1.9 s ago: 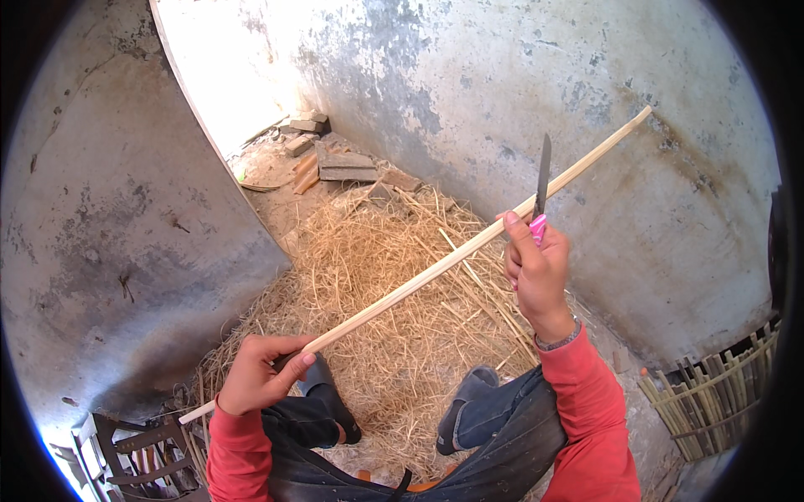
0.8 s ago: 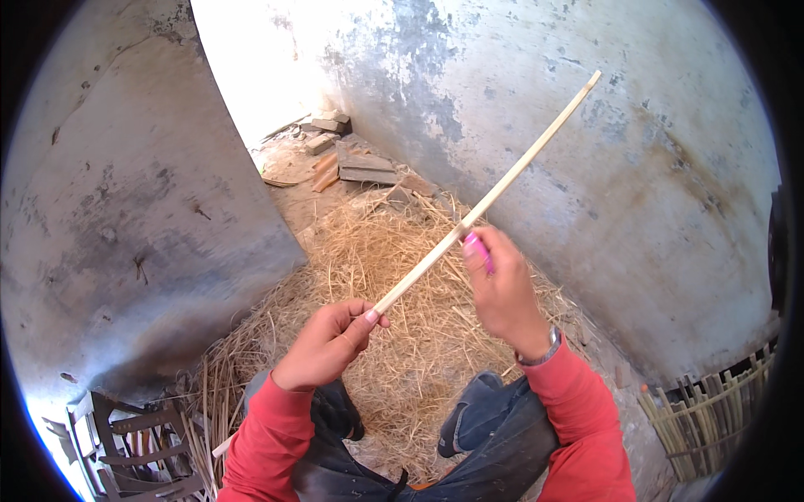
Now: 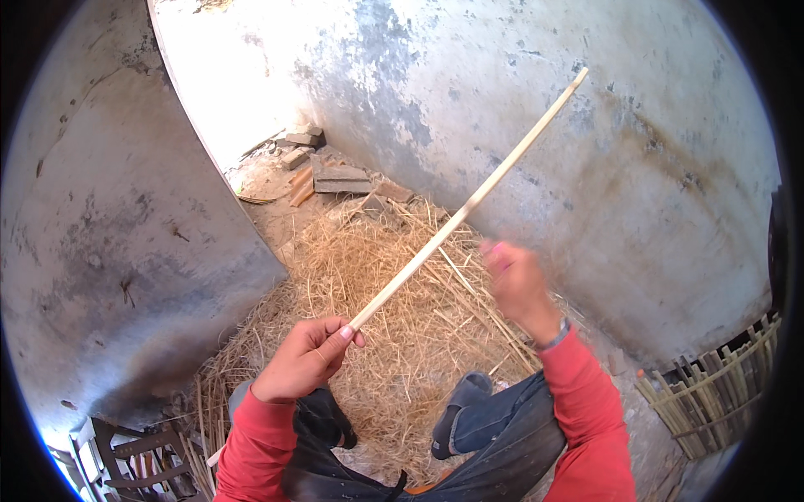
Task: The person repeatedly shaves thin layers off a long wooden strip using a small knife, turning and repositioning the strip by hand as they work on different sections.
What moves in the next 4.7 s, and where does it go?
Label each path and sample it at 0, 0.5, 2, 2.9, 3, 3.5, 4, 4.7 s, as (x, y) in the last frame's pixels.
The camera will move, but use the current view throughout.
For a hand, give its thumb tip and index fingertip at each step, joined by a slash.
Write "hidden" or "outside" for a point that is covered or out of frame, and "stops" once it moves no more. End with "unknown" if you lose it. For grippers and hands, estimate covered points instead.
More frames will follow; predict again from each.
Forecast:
long wooden strip: (386, 295) (385, 315) (336, 295) (328, 307) (326, 312) (311, 309) (330, 316) (329, 322)
small knife with pink handle: (487, 238) (565, 179) (342, 266) (468, 210) (464, 219) (441, 203) (477, 197) (434, 228)
left hand: (353, 331)/(366, 345) (335, 355)/(345, 370) (309, 335)/(313, 343) (261, 354)/(265, 364) (267, 356)/(268, 362) (303, 328)/(302, 319) (309, 346)/(307, 334) (317, 346)/(313, 338)
right hand: (481, 250)/(491, 273) (554, 188)/(554, 214) (370, 274)/(363, 262) (465, 217)/(464, 201) (462, 225)/(459, 210) (429, 221)/(428, 197) (480, 200)/(480, 231) (442, 232)/(454, 269)

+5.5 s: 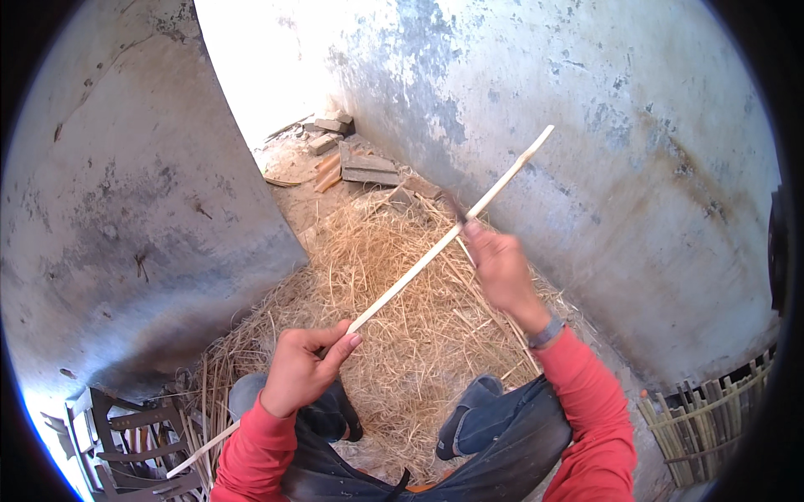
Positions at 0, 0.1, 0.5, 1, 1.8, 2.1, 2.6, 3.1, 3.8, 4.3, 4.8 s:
small knife with pink handle: (465, 222) (501, 197) (434, 242) (451, 221) (382, 313) (447, 226) (450, 220) (469, 206) (399, 267) (369, 303) (550, 167)
left hand: (356, 339)/(350, 328) (359, 339)/(353, 329) (360, 336)/(358, 326) (354, 332)/(356, 320) (369, 333)/(370, 321) (365, 333)/(365, 320) (358, 329)/(368, 328) (358, 332)/(372, 334) (357, 328)/(370, 330) (361, 329)/(372, 327) (356, 355)/(367, 347)
right hand: (473, 227)/(478, 268) (498, 207)/(496, 249) (442, 252)/(435, 273) (450, 240)/(446, 270) (404, 297)/(411, 315) (437, 252)/(433, 266) (441, 247)/(435, 265) (460, 228)/(451, 253) (407, 280)/(401, 291) (388, 300)/(381, 303) (554, 168)/(543, 204)

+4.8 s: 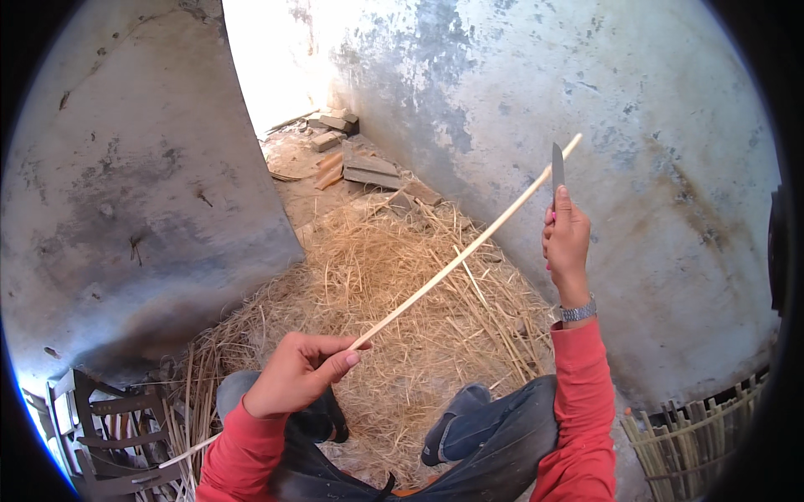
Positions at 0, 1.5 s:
small knife with pink handle: (558, 186) (524, 201)
right hand: (562, 187)/(548, 221) (525, 210)/(522, 248)

